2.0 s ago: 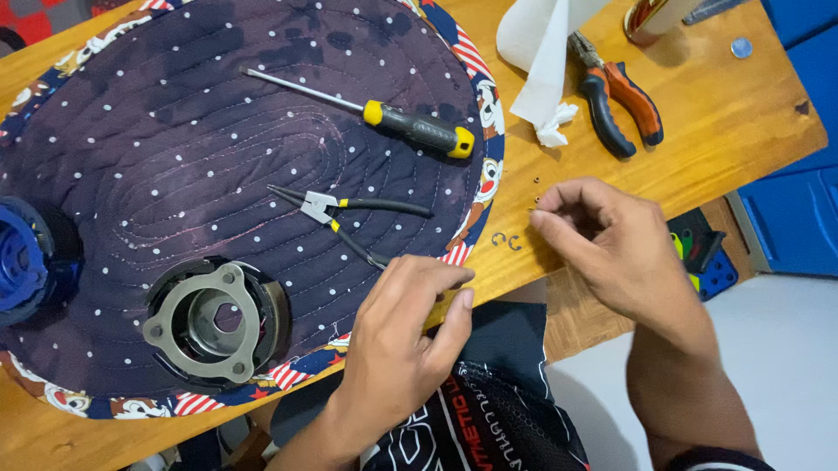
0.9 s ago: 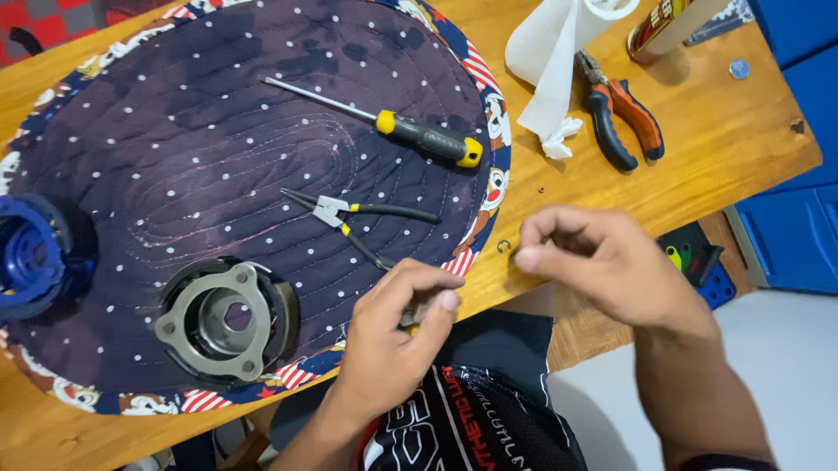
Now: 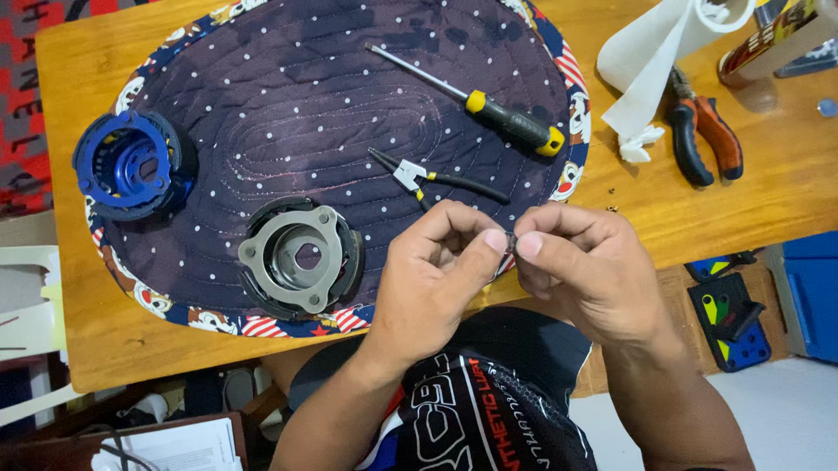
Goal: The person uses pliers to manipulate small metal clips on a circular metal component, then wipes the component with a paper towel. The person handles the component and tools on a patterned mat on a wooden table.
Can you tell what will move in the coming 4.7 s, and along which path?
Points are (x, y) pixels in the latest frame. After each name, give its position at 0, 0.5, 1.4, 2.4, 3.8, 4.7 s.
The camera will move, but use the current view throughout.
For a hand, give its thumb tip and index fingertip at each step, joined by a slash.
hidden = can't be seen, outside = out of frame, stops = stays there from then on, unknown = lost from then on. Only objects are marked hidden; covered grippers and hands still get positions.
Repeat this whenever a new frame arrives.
orange and black needle-nose pliers: (695, 118) (695, 118) (695, 118) (586, 279) (505, 336) (499, 335)
small metal E-clip: (511, 242) (504, 253) (499, 259) (462, 266) hidden hidden
left hand: (494, 243)/(497, 243) (497, 278)/(492, 238) (484, 265)/(488, 258) (447, 268)/(456, 268) (452, 314)/(452, 309) (449, 309)/(458, 302)
right hand: (529, 239)/(518, 244) (522, 254)/(514, 257) (515, 256)/(513, 250) (611, 290)/(591, 324) (527, 358)/(527, 383) (522, 351)/(521, 378)

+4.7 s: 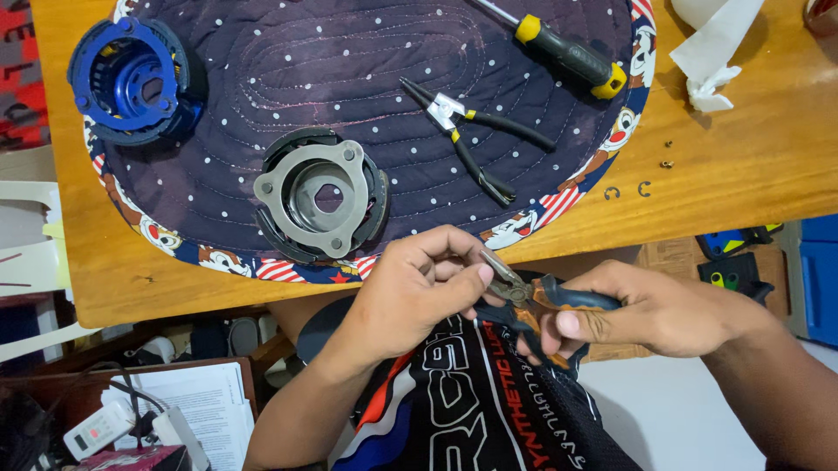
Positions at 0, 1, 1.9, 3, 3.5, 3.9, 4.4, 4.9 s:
orange and black needle-nose pliers: (532, 304) (526, 311) (518, 312) (492, 279) (494, 282) (490, 281) (480, 288) (472, 286)
left hand: (484, 271)/(493, 265) (505, 301)/(499, 292) (500, 304)/(491, 304) (483, 262)/(487, 254) (485, 259)/(488, 251) (484, 258)/(486, 254) (426, 237)/(516, 214) (430, 229)/(517, 223)
right hand: (560, 323)/(551, 350) (588, 337)/(529, 338) (572, 333)/(536, 357) (548, 307)/(508, 333) (550, 309)/(494, 319) (539, 312)/(491, 327) (548, 316)/(512, 349) (537, 314)/(457, 243)

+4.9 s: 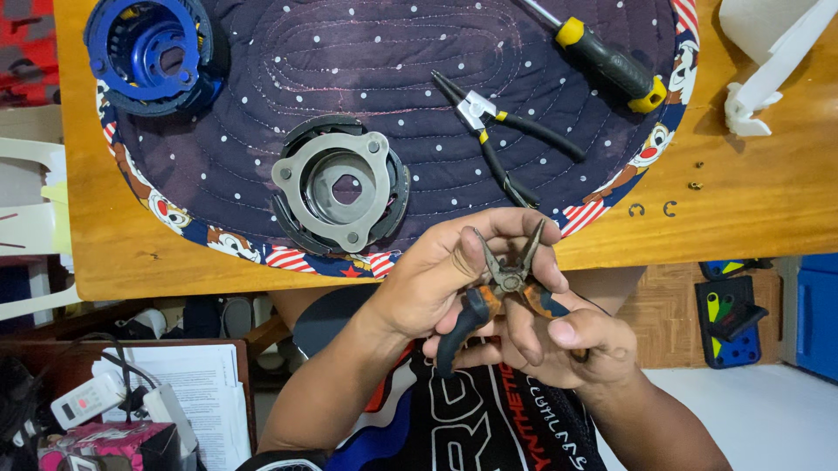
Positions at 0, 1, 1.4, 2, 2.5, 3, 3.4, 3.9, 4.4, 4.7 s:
orange and black needle-nose pliers: (508, 294) (509, 292) (510, 294) (511, 295) (516, 298) (515, 299) (511, 311) (508, 313) (506, 302) (512, 306)
left hand: (467, 231)/(549, 231) (489, 234)/(543, 236) (482, 230)/(544, 240) (459, 240)/(528, 214) (509, 272)/(515, 252) (487, 282)/(509, 262) (459, 275)/(533, 221) (463, 275)/(535, 250) (483, 267)/(504, 249) (506, 284)/(501, 272)
right hand: (565, 326)/(481, 245) (562, 319)/(518, 294) (564, 329)/(508, 281) (561, 326)/(541, 351) (571, 330)/(544, 360) (582, 334)/(551, 360) (579, 340)/(547, 372) (569, 341)/(514, 344) (571, 335)/(530, 367) (568, 343)/(526, 364)

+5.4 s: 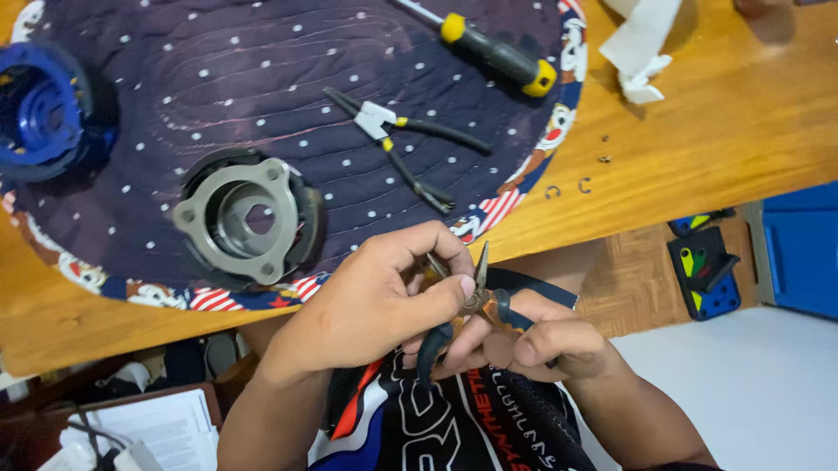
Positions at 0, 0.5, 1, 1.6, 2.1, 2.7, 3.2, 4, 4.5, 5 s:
orange and black needle-nose pliers: (478, 314) (512, 335) (644, 309) (650, 275) (651, 262) (652, 261) (651, 263) (648, 258) (650, 264) (665, 279)
small metal E-clip: hidden hidden hidden (533, 197) (545, 194) (545, 195) (545, 195) (552, 205) stops
left hand: (470, 283)/(469, 285) (516, 242)/(507, 240) (541, 211)/(532, 200) (520, 227)/(516, 199) (529, 246)/(545, 192) (535, 246)/(545, 196) (535, 247)/(545, 197) (522, 251)/(547, 206) (580, 187)/(572, 157) (595, 185)/(591, 174)
right hand: (536, 356)/(454, 357) (574, 357)/(490, 353) (701, 359)/(610, 320) (698, 331)/(608, 308) (693, 319)/(615, 279) (688, 310)/(612, 269) (688, 311)/(611, 280) (688, 316)/(615, 296) (698, 327)/(621, 298) (707, 346)/(630, 308)

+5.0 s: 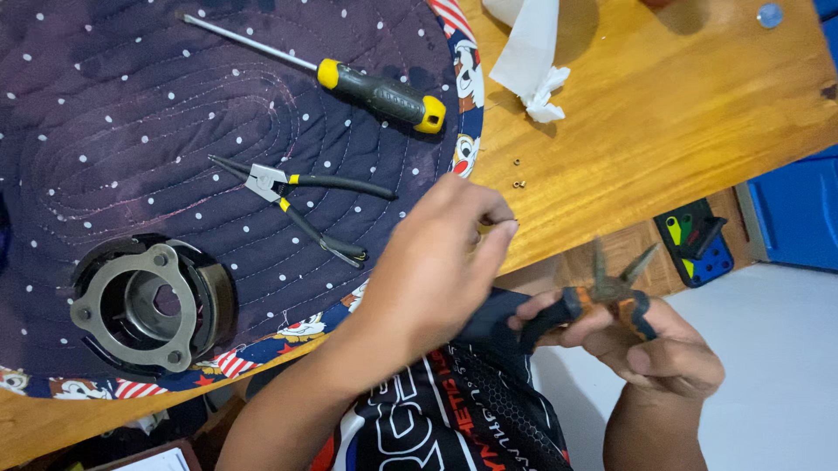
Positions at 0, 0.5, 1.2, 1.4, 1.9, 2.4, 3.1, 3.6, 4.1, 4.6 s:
orange and black needle-nose pliers: (601, 304) (466, 345) (404, 332) (408, 330) (404, 336) (393, 344) (417, 337) (417, 337) (413, 341) (405, 369)
small metal E-clip: (513, 221) (343, 248) (351, 320) (358, 316) hidden hidden hidden hidden hidden hidden
left hand: (504, 228)/(500, 216) (321, 260)/(341, 232) (324, 324)/(346, 307) (333, 327)/(353, 302) (333, 348)/(314, 286) (341, 339)/(346, 308) (363, 349)/(365, 330) (368, 349)/(370, 329) (367, 349)/(370, 326) (336, 381)/(356, 347)
right hand: (648, 371)/(569, 338) (524, 401)/(452, 388) (455, 382)/(401, 351) (456, 379)/(402, 341) (451, 377)/(396, 342) (436, 387)/(398, 385) (474, 379)/(409, 357) (479, 376)/(411, 373) (481, 368)/(413, 370) (480, 393)/(413, 409)

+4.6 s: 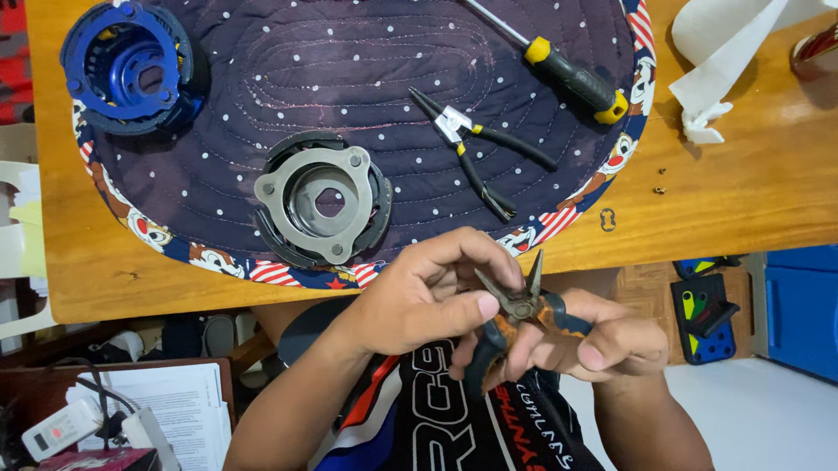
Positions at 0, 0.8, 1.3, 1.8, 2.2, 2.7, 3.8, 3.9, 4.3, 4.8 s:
orange and black needle-nose pliers: (521, 321) (525, 328) (510, 309) (513, 304) (520, 306) (516, 317) (511, 307) stops
left hand: (484, 303)/(505, 280) (489, 313)/(505, 284) (495, 281)/(489, 279) (505, 278)/(504, 283) (514, 282)/(505, 286) (503, 300)/(490, 306) (472, 265)/(537, 250) (468, 266)/(537, 260) (477, 264)/(543, 261) (479, 264)/(540, 271)
right hand: (603, 355)/(519, 359) (612, 363)/(524, 376) (585, 348)/(504, 343) (586, 350)/(495, 327) (590, 353)/(502, 346) (589, 354)/(506, 341) (583, 344)/(523, 283) (582, 343)/(514, 278) (582, 346)/(512, 282) (581, 347)/(529, 296)

